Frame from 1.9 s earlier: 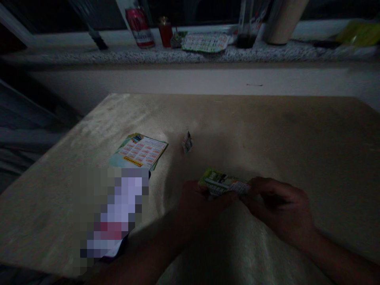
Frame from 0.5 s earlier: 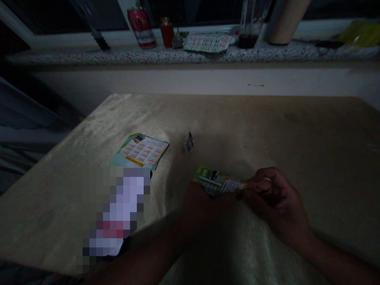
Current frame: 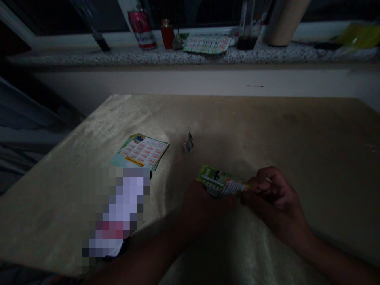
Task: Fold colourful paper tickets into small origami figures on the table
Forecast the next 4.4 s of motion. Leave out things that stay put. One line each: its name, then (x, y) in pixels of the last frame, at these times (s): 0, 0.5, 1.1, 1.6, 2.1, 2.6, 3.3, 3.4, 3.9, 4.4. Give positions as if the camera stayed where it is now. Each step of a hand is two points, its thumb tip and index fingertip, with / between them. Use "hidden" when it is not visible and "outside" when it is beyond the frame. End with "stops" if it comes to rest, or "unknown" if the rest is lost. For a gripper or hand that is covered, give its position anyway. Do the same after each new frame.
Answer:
colourful printed paper ticket: (221, 183) (228, 177) (250, 181) (258, 184) (260, 184) (259, 190) (259, 186) (260, 185) (257, 184) (252, 182)
left hand: (238, 197)/(232, 189) (233, 186)/(229, 179) (237, 187)/(234, 188) (235, 188)/(236, 190) (239, 193)/(244, 193) (234, 195)/(234, 195) (236, 193)/(233, 197) (236, 194)/(235, 197) (238, 199)/(235, 204) (236, 195)/(236, 201)
right hand: (243, 191)/(257, 188) (249, 188)/(263, 187) (241, 191)/(242, 186) (241, 189)/(245, 191) (244, 188)/(248, 197) (238, 197)/(246, 206) (237, 198)/(238, 194) (239, 197)/(241, 194) (238, 201)/(240, 199) (237, 199)/(239, 204)

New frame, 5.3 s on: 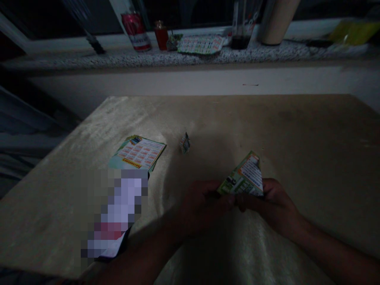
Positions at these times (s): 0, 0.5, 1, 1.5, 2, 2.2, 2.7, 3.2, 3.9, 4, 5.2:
colourful printed paper ticket: (245, 178) (243, 179) (245, 180) (245, 180) (243, 178) (242, 176) (243, 177) (233, 175) (226, 199) (225, 201) (238, 215)
left hand: (236, 199)/(241, 203) (228, 198)/(230, 201) (236, 201)/(231, 201) (234, 200)/(234, 199) (231, 198)/(234, 200) (232, 195)/(235, 196) (231, 192)/(233, 195) (228, 187)/(227, 190) (230, 190)/(228, 191) (231, 189)/(229, 191) (226, 193)/(225, 198)
right hand: (234, 199)/(239, 204) (231, 198)/(229, 197) (233, 199)/(235, 205) (233, 198)/(236, 205) (232, 199)/(236, 203) (231, 196)/(233, 198) (230, 197)/(237, 205) (234, 188)/(236, 199) (232, 194)/(235, 206) (233, 191)/(233, 202) (236, 195)/(234, 205)

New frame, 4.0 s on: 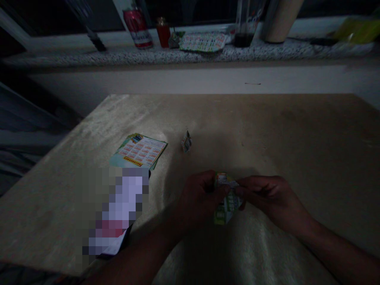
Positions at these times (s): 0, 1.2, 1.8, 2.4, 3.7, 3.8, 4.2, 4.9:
colourful printed paper ticket: (227, 199) (240, 214) (226, 196) (223, 196) (221, 193) stops
left hand: (233, 188)/(230, 190) (228, 192)/(226, 197) (211, 186)/(207, 194) (214, 214)/(219, 204) (208, 197)/(210, 200) (207, 197)/(209, 201) (207, 196)/(207, 201) (205, 195)/(205, 194)
right hand: (236, 190)/(235, 201) (238, 194)/(236, 204) (239, 195)/(239, 192) (239, 210)/(233, 209) (235, 196)/(232, 197) stops

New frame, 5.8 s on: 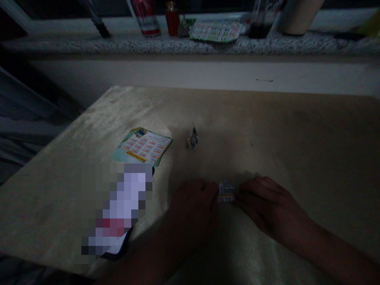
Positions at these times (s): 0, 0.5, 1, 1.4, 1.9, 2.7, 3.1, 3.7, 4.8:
colourful printed paper ticket: (226, 192) (227, 190) (242, 206) (256, 191) (252, 189) (253, 220) (244, 217) (247, 220) (258, 205)
left hand: (214, 197)/(218, 197) (225, 202)/(224, 201) (230, 207)/(229, 213) (249, 196)/(245, 204) (250, 197)/(254, 207) (250, 219)/(244, 231) (241, 212)/(235, 225) (249, 214)/(238, 231) (250, 206)/(246, 215)
right hand: (237, 203)/(235, 203) (239, 198)/(234, 198) (249, 207)/(249, 208) (253, 210)/(259, 214) (254, 203)/(260, 225) (251, 214)/(250, 220) (248, 210)/(246, 217) (250, 205)/(249, 215) (251, 203)/(255, 211)

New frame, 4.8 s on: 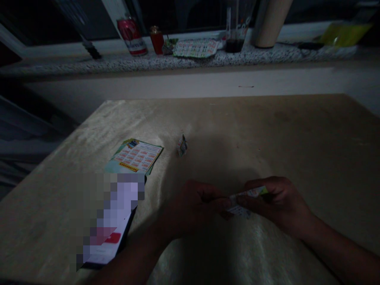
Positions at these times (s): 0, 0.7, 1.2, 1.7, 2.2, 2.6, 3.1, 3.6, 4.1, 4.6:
colourful printed paper ticket: (242, 203) (245, 198) (252, 195) (252, 195) (252, 193) (258, 190) (257, 187) (256, 184) (253, 182) (249, 181)
left hand: (235, 204)/(233, 213) (234, 205)/(236, 193) (225, 208)/(233, 207) (231, 211)/(227, 207) (229, 205)/(210, 202) (231, 199)/(223, 203) (233, 199)/(233, 204) (234, 198)/(234, 201) (233, 199)/(231, 204) (231, 199)/(232, 205)
right hand: (236, 201)/(239, 209) (235, 200)/(237, 203) (245, 195)/(247, 195) (242, 197)/(245, 200) (241, 203)/(244, 204) (237, 197)/(243, 207) (240, 202)/(243, 209) (240, 202)/(252, 209) (237, 203)/(250, 208) (233, 203)/(242, 207)

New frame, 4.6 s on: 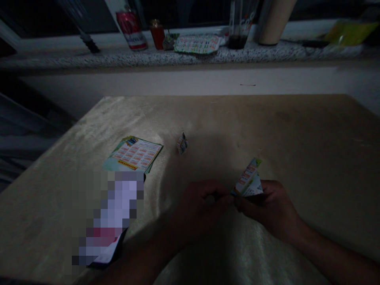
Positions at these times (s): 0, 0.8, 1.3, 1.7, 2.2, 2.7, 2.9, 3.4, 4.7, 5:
colourful printed paper ticket: (249, 181) (248, 184) (235, 194) (234, 210) (237, 237) (239, 243) (236, 243) (233, 242) (234, 231) (237, 226)
left hand: (231, 199)/(232, 205) (235, 203)/(235, 215) (230, 187)/(229, 193) (231, 192)/(230, 196) (244, 208)/(239, 216) (245, 218)/(239, 222) (245, 218)/(238, 222) (246, 221)/(239, 225) (241, 212)/(239, 219) (236, 212)/(236, 215)
right hand: (234, 203)/(242, 208) (233, 210)/(243, 214) (229, 215)/(230, 213) (236, 197)/(241, 206) (245, 211)/(241, 215) (245, 224)/(245, 224) (245, 226)/(245, 225) (244, 231)/(244, 228) (241, 219)/(241, 217) (239, 211)/(242, 213)

